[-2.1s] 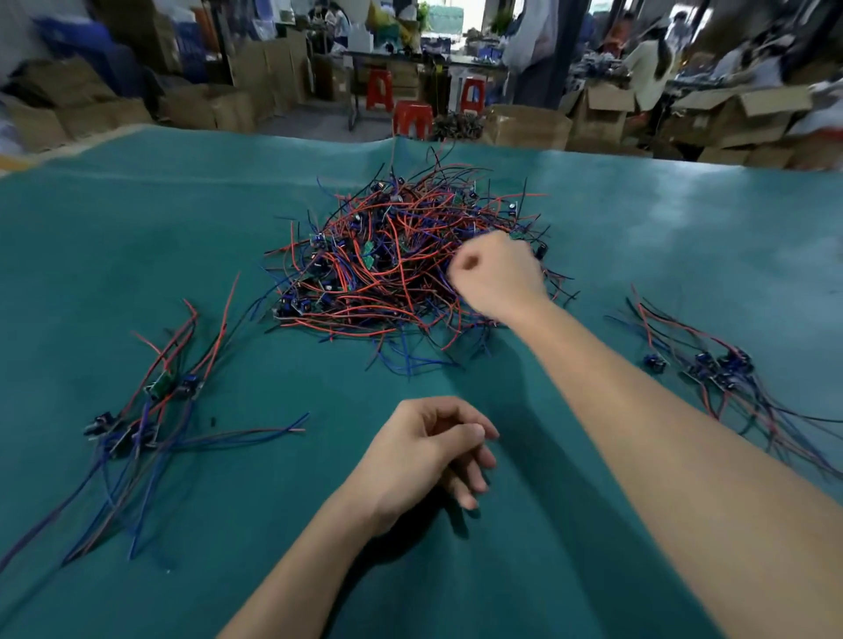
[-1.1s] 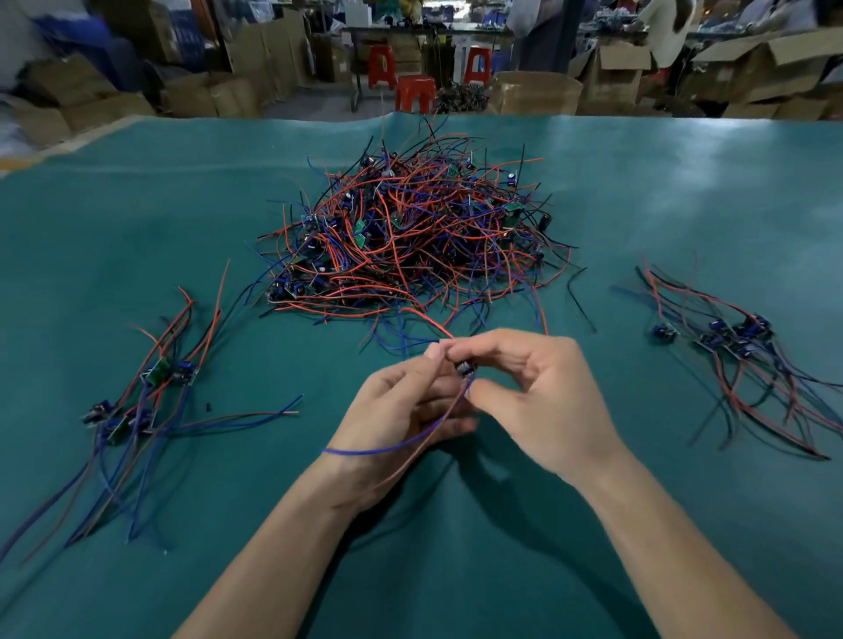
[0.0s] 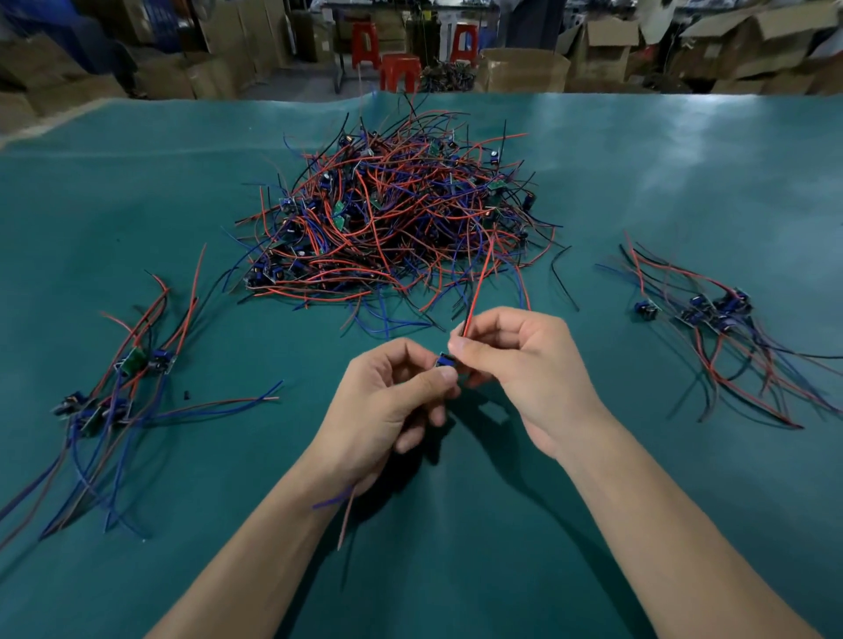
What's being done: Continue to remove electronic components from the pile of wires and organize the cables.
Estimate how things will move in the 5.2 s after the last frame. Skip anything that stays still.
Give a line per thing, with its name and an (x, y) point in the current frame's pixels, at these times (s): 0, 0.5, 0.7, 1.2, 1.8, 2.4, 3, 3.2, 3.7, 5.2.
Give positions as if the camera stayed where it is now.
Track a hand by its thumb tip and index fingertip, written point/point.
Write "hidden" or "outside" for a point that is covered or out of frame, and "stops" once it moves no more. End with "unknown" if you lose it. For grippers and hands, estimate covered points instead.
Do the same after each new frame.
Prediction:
small circuit board with colored wires: (447, 361) (465, 379) (466, 384) (433, 341) (544, 305) (105, 352) hidden hidden hidden hidden
small circuit board with colored wires: hidden hidden hidden hidden hidden hidden (499, 211) (494, 217) (573, 200) (455, 374)
left hand: (455, 377)/(441, 376) (471, 394)/(449, 390) (472, 397)/(454, 398) (429, 368)/(430, 362) (475, 405)/(484, 422) (448, 398)/(463, 386) (452, 393)/(465, 386) (449, 391)/(465, 386) (450, 374)/(458, 362) (456, 381)/(470, 405)
right hand: (453, 343)/(458, 345) (545, 294)/(547, 295) (588, 288)/(587, 291) (416, 356)/(423, 341) (546, 287)/(547, 293) (54, 317)/(122, 334) (506, 227)/(490, 209) (503, 223)/(489, 221) (584, 220)/(550, 210) (582, 284)/(588, 292)

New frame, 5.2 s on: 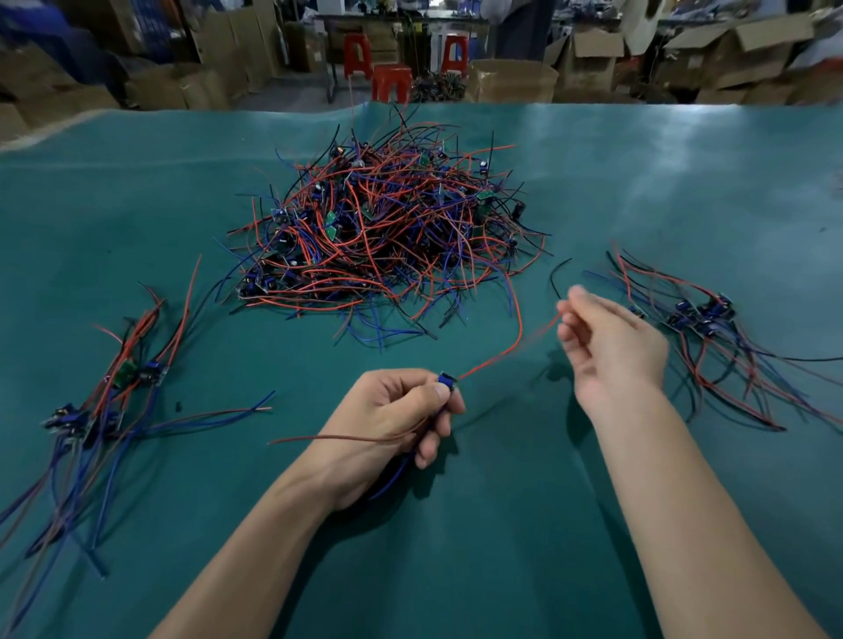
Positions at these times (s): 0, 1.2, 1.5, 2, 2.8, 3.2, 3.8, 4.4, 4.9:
small circuit board with colored wires: (447, 382) (685, 289) (653, 311) stops
small circuit board with colored wires: hidden hidden hidden (493, 193) (534, 15) (434, 343) (436, 357) (447, 381) (449, 379)
left hand: (447, 388)/(462, 412) (449, 395)/(459, 405) (442, 386)/(455, 390) (443, 386)/(457, 391) (436, 380)/(451, 380) (418, 345)/(447, 353) (427, 380)/(445, 383) (453, 376)/(446, 414) (455, 376)/(455, 411)
right hand: (570, 291)/(576, 299) (667, 273)/(660, 274) (615, 253)/(635, 252) (484, 206)/(488, 174) outside/(522, 9) (437, 335)/(429, 334) (435, 343)/(431, 341) (473, 318)/(480, 326) (592, 292)/(582, 303)

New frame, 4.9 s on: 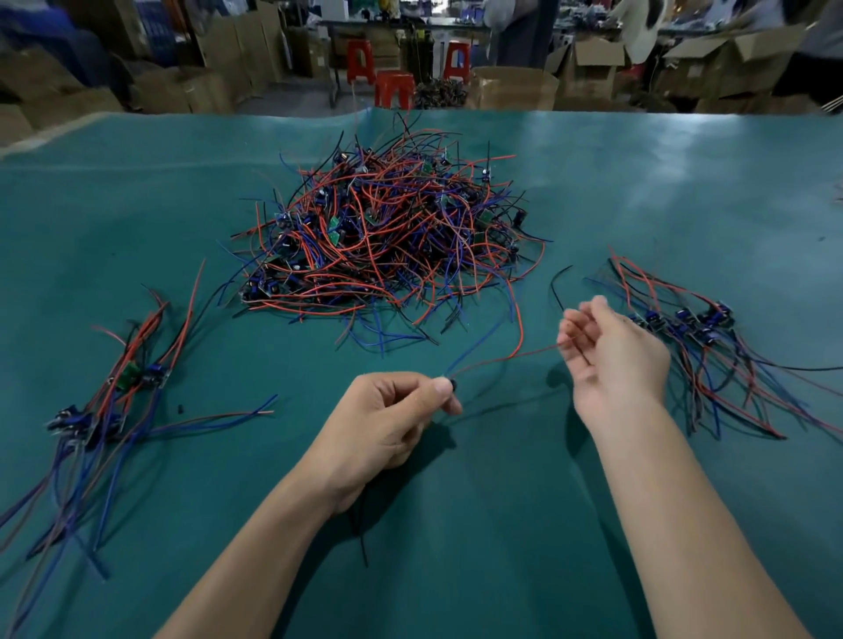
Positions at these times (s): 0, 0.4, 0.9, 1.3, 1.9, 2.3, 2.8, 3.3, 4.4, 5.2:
small circuit board with colored wires: (449, 385) (434, 361) (485, 334) (625, 228) (136, 391) stops
small circuit board with colored wires: hidden hidden hidden hidden hidden hidden (479, 239) (601, 157) (432, 370) (448, 395)
left hand: (456, 383)/(455, 418) (423, 378)/(446, 386) (448, 394)/(457, 414) (444, 416)/(453, 426) (418, 423)/(440, 421) (435, 408)/(451, 411) (435, 407)/(450, 410) (429, 397)/(444, 389) (439, 379)/(440, 387) (458, 407)/(445, 420)
right hand: (592, 300)/(582, 310) (414, 373)/(416, 370) (481, 325)/(483, 331) (624, 208)/(619, 219) (168, 320)/(208, 322) (503, 230)/(490, 221) (470, 241)/(480, 238) (601, 154)/(586, 157) (429, 354)/(433, 348) (610, 285)/(598, 285)

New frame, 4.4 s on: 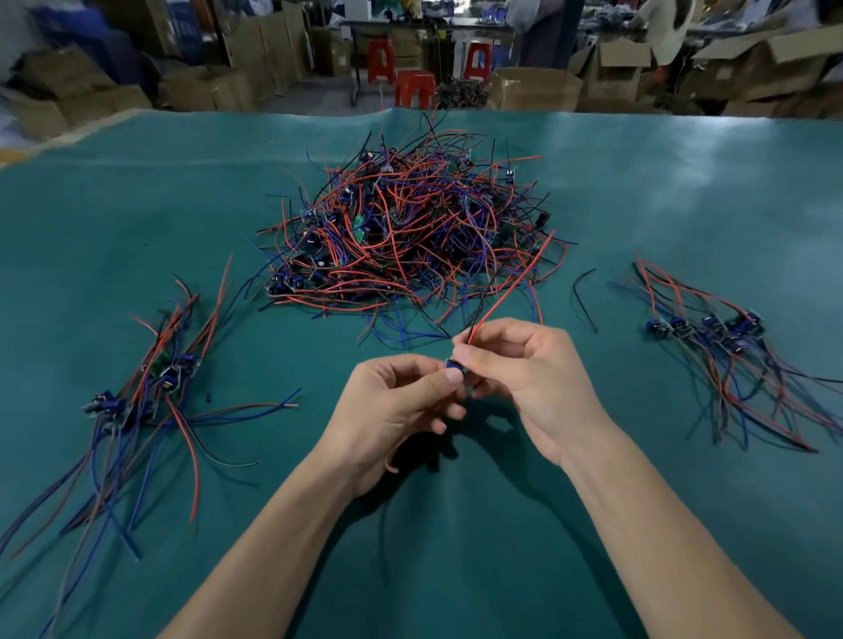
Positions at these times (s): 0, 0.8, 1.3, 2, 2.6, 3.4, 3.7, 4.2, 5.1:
small circuit board with colored wires: (456, 368) (471, 394) (443, 357) (743, 310) hidden hidden hidden hidden hidden
small circuit board with colored wires: hidden hidden hidden hidden (512, 218) (636, 131) (461, 345) (445, 357) (456, 379)
left hand: (464, 377)/(463, 385) (482, 405)/(467, 418) (446, 382)/(452, 390) (475, 408)/(472, 425) (467, 403)/(468, 415) (455, 387)/(466, 389) (439, 343)/(463, 367) (457, 382)/(445, 373) (473, 388)/(474, 411)
right hand: (453, 352)/(457, 346) (638, 288)/(626, 288) (429, 368)/(438, 359) (709, 307)/(732, 321) (511, 235)/(500, 213) (647, 125)/(654, 94) (474, 353)/(453, 332) (448, 357)/(455, 341) (506, 322)/(508, 318)

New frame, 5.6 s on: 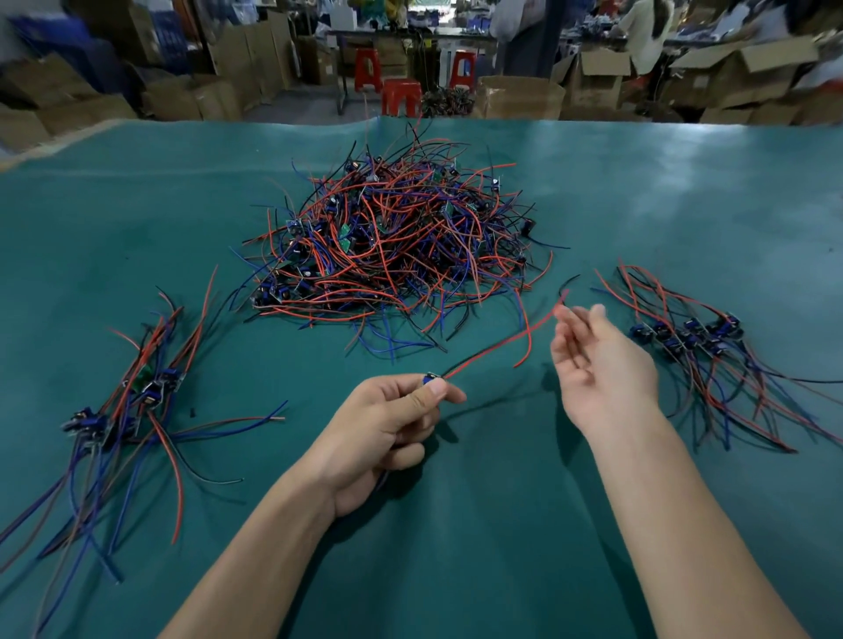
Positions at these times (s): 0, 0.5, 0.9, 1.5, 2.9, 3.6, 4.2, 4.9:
small circuit board with colored wires: (431, 381) (431, 354) (502, 328) (523, 244) hidden hidden hidden hidden
small circuit board with colored wires: hidden hidden hidden hidden (502, 212) (450, 362) (446, 368) (461, 351)
left hand: (448, 391)/(462, 405) (429, 380)/(441, 399) (462, 406)/(473, 428) (455, 403)/(462, 423) (445, 402)/(460, 408) (443, 382)/(450, 394) (444, 385)/(443, 402) (443, 389)/(453, 407)
right hand: (593, 309)/(571, 313) (415, 362)/(416, 370) (495, 311)/(486, 326) (501, 228)/(492, 237) (496, 202)/(505, 183) (456, 369)/(447, 341) (472, 339)/(477, 339) (447, 363)/(453, 356)

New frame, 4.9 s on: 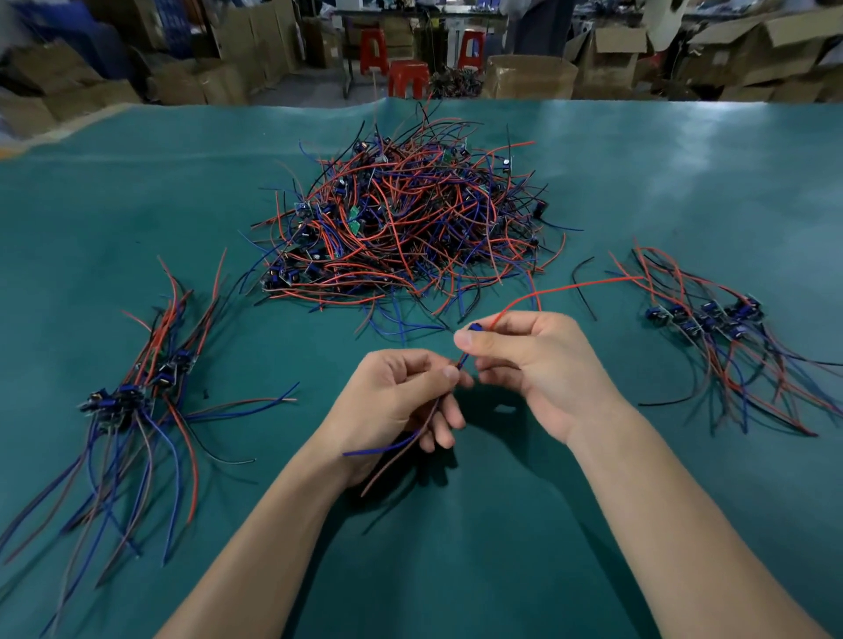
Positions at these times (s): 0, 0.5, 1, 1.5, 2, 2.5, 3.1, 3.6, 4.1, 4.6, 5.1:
small circuit board with colored wires: (474, 332) (570, 286) (684, 294) hidden hidden hidden hidden hidden hidden hidden hidden
small circuit board with colored wires: hidden hidden hidden hidden (469, 201) (562, 116) (438, 346) (444, 380) (460, 373) (468, 379) (443, 351)
left hand: (455, 371)/(466, 388) (483, 438)/(508, 443) (469, 406)/(491, 397) (469, 398)/(489, 389) (467, 401)/(489, 392) (467, 397)/(486, 389) (430, 339)/(444, 335) (450, 353)/(444, 355) (460, 370)/(461, 376) (468, 376)/(466, 386) (436, 361)/(444, 349)
right hand: (460, 343)/(465, 338) (573, 269)/(584, 270) (671, 306)/(693, 279) (492, 196)/(471, 187) (458, 199)/(483, 196) (548, 121)/(549, 117) (430, 358)/(431, 362) (451, 343)/(444, 337) (448, 353)/(454, 350) (501, 307)/(507, 312) (491, 284)/(476, 313)

